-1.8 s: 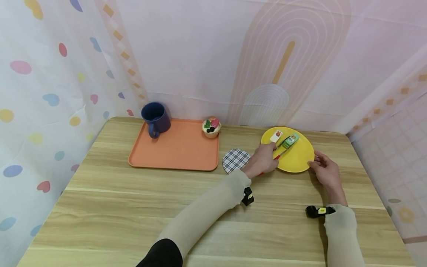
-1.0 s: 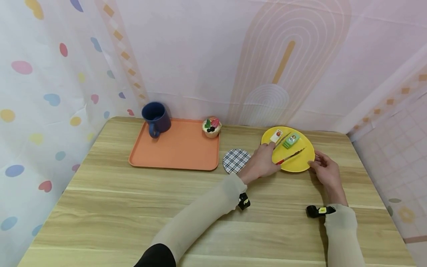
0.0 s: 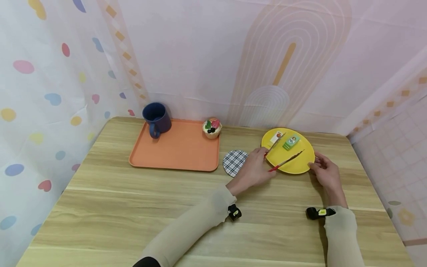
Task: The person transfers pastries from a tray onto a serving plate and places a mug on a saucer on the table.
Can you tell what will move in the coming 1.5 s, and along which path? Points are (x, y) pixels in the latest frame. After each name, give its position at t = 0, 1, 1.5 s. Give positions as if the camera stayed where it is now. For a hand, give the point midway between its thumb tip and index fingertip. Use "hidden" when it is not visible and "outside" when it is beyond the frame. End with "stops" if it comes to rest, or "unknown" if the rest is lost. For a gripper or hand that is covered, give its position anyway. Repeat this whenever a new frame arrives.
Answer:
metal tongs with red handles: (270, 161) (255, 161) (245, 157)
left hand: (262, 161) (247, 160) (237, 156)

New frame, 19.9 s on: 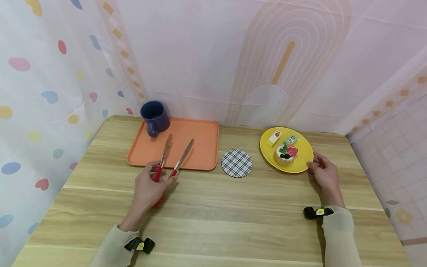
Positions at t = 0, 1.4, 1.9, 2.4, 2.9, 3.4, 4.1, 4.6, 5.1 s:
metal tongs with red handles: (167, 171) (157, 180) stops
left hand: (161, 169) (150, 182) (149, 179) (145, 172) (140, 163) (137, 153) (133, 142) (134, 135) (137, 131)
right hand: (300, 156) (300, 156) (300, 156) (300, 154) (298, 154) (296, 152) (290, 149) (277, 150) (259, 154)

